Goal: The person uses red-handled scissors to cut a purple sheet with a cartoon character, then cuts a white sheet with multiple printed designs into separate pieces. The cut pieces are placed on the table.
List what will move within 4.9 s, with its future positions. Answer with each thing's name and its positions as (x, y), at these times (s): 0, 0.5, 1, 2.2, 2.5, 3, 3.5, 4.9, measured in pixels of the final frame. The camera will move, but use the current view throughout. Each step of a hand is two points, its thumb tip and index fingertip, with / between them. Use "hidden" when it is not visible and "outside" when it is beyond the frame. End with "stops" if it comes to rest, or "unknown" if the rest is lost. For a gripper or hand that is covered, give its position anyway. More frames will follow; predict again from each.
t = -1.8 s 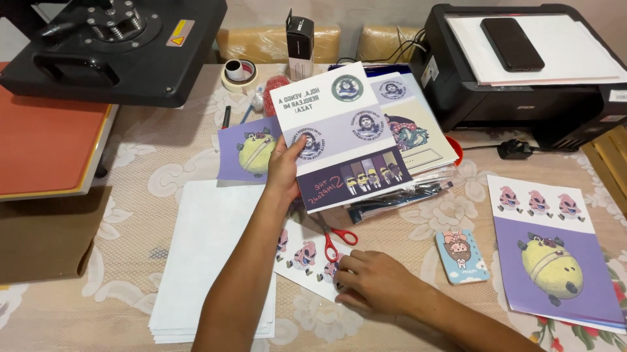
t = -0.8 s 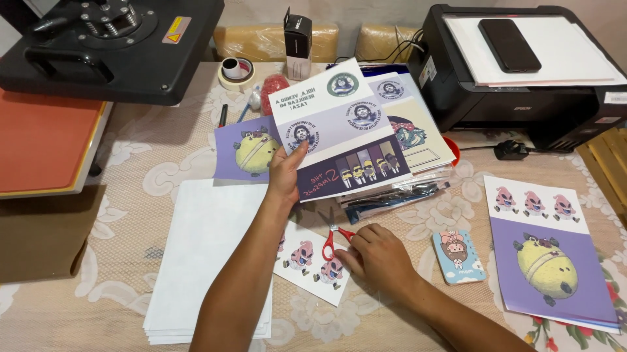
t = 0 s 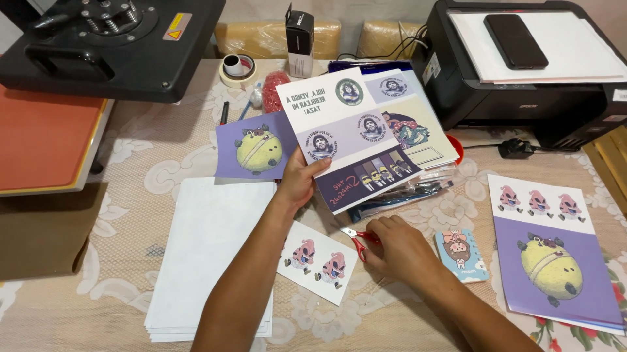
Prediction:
white sheet with multiple printed designs: (346, 138) (350, 141) (330, 119) (323, 119) (303, 124) (301, 144) (308, 153) (314, 149)
red-handled scissors: (359, 238) (361, 235) (367, 235) (410, 168) (409, 158) (406, 163) (380, 200) (386, 196)
left hand: (330, 160)/(321, 142) (331, 154)/(328, 147) (328, 156)/(316, 133) (381, 175)/(354, 155) (381, 173)/(357, 160) (379, 177)/(368, 173) (362, 162)/(359, 166) (370, 166)/(370, 173)
right hand: (365, 254)/(370, 237) (376, 251)/(372, 231) (378, 248)/(374, 228) (393, 180)/(406, 164) (386, 168)/(404, 153) (386, 176)/(395, 158) (370, 220)/(364, 200) (386, 220)/(367, 200)

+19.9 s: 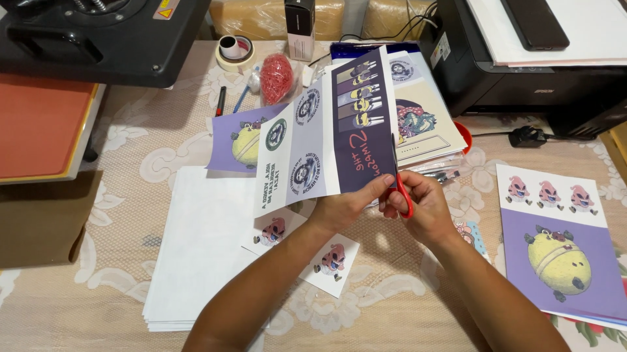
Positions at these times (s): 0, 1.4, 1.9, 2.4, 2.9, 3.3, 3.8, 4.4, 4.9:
white sheet with multiple printed designs: (320, 137) (332, 151) (330, 147) (333, 148) (332, 145) (332, 145) (334, 144) (335, 144) (341, 141)
red-handled scissors: (398, 176) (411, 174) (411, 174) (411, 174) (410, 173) (410, 173) (411, 170) (413, 165) (413, 159)
left hand: (392, 174)/(390, 194) (406, 186)/(402, 196) (404, 187)/(402, 199) (402, 186)/(401, 199) (403, 188)/(399, 202) (401, 186)/(399, 198) (406, 180)/(402, 191) (392, 190)/(391, 177) (359, 160)/(350, 148)
right hand: (390, 195)/(386, 187) (404, 190)/(399, 168) (406, 191)/(403, 171) (406, 191)/(404, 173) (405, 191)/(405, 173) (404, 190)/(405, 174) (407, 188)/(406, 172) (406, 177)/(405, 167) (407, 163)/(404, 160)

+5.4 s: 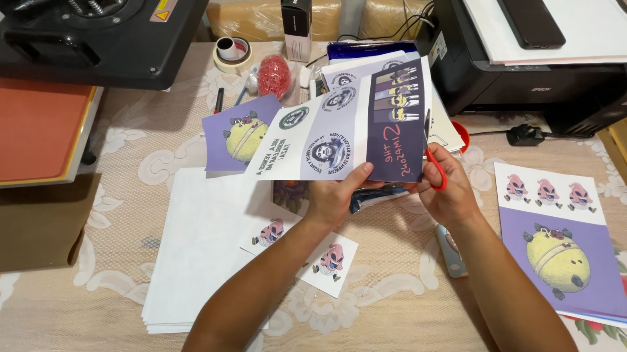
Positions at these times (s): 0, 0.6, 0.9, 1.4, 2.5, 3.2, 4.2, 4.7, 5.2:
red-handled scissors: (429, 152) (434, 152) (437, 152) (437, 152) (440, 150) stops
left hand: (369, 162)/(362, 148) (372, 164)/(369, 151) (376, 165)/(373, 152) (374, 165)/(373, 152) (376, 169)/(376, 158) (374, 167)/(374, 156) (377, 168)/(377, 156) (377, 169)/(376, 158) (380, 175)/(380, 165)
right hand: (428, 163)/(418, 153) (435, 164)/(423, 154) (437, 164)/(424, 152) (437, 165)/(425, 155) (441, 162)/(427, 153) (438, 163)/(429, 155) (437, 162)/(429, 154) (436, 162)/(429, 154) (441, 160)/(431, 151)

